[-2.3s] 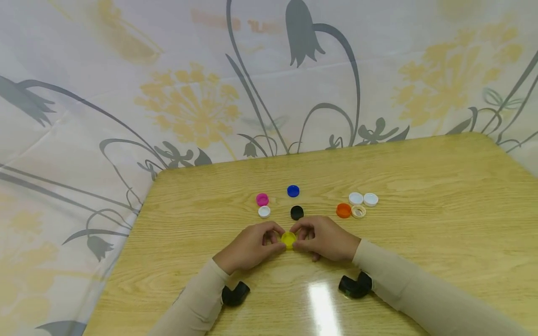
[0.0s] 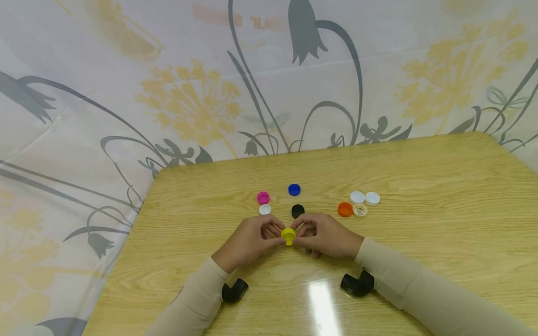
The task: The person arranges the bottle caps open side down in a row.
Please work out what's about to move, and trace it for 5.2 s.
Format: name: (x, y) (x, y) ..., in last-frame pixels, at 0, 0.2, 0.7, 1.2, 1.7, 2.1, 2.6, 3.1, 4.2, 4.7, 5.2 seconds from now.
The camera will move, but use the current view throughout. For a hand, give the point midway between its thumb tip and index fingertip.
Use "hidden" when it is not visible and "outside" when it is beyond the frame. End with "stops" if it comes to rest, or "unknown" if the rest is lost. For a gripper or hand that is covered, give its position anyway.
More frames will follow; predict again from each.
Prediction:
yellow bottle cap: (288, 235) (288, 236) (288, 237) (290, 236) (284, 238) (272, 242) (267, 244) (265, 248) (258, 251) stops
left hand: (288, 235) (289, 238) (288, 239) (289, 236) (283, 240) (271, 245) (267, 245) (267, 251) (261, 253) (259, 254) (253, 215)
right hand: (293, 236) (293, 234) (292, 235) (291, 236) (286, 239) (276, 242) (272, 244) (271, 248) (264, 250) (265, 248) (274, 216)

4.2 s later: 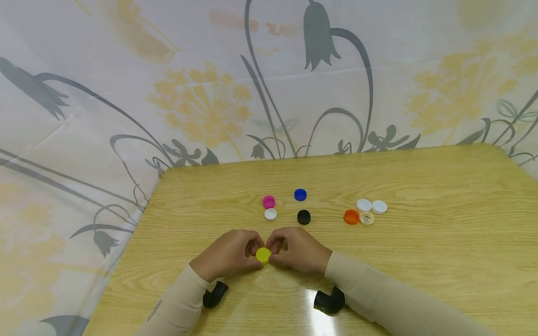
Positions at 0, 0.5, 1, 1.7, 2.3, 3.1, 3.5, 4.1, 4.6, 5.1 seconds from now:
pink bottle cap: (269, 202) (269, 202) (269, 202) (269, 202) (268, 202) (268, 201) (270, 188) (271, 173) (275, 176) (277, 177)
left hand: (266, 257) (264, 258) (259, 219) (267, 199) (268, 201) (270, 200) (272, 189) (274, 174) (275, 176) (277, 180)
right hand: (269, 254) (270, 253) (280, 220) (276, 199) (272, 202) (272, 202) (273, 192) (273, 176) (278, 180) (276, 180)

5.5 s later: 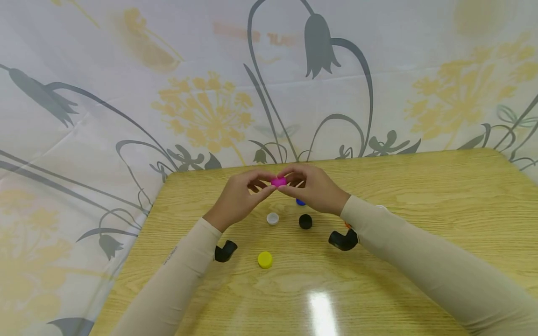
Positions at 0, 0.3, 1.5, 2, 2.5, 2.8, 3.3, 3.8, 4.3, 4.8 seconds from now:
pink bottle cap: (280, 182) (278, 182) (280, 231) (281, 241) (282, 251) (283, 253) (282, 257) stops
left hand: (279, 184) (280, 185) (281, 235) (283, 244) (283, 252) (282, 256) stops
right hand: (279, 185) (280, 185) (281, 234) (283, 244) (284, 254) (284, 257) stops

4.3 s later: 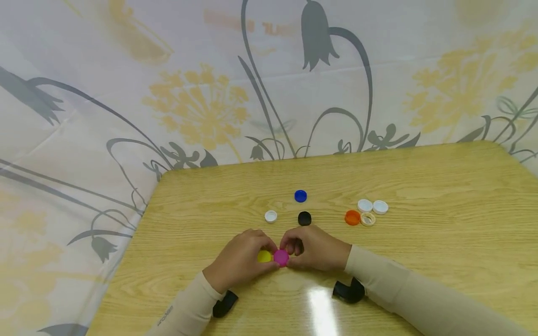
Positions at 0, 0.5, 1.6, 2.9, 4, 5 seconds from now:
small white printed bottle cap: (271, 217) (271, 217) (271, 217) (270, 216) (271, 202) (271, 198)
left hand: (280, 259) (280, 258) (268, 216) (271, 218) (273, 206) (272, 199)
right hand: (285, 258) (284, 257) (280, 222) (275, 216) (275, 203) (274, 199)

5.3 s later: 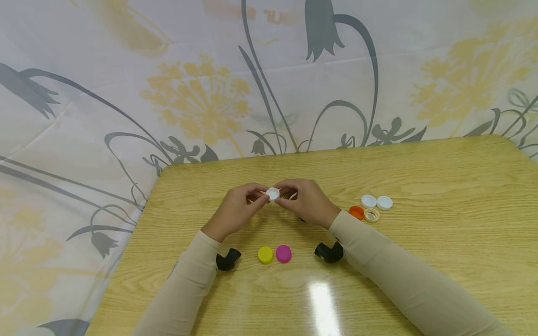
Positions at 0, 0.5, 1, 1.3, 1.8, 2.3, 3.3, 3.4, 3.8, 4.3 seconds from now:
small white printed bottle cap: (272, 193) (273, 193) (273, 193) (272, 195) (272, 196) (272, 197) (291, 213) (292, 216) (298, 230) (300, 236)
left hand: (274, 194) (273, 193) (273, 194) (273, 196) (273, 198) (276, 198) (294, 218) (294, 222) (299, 234) (301, 240)
right hand: (276, 194) (275, 195) (274, 194) (275, 193) (275, 195) (277, 196) (293, 215) (294, 219) (300, 231) (301, 239)

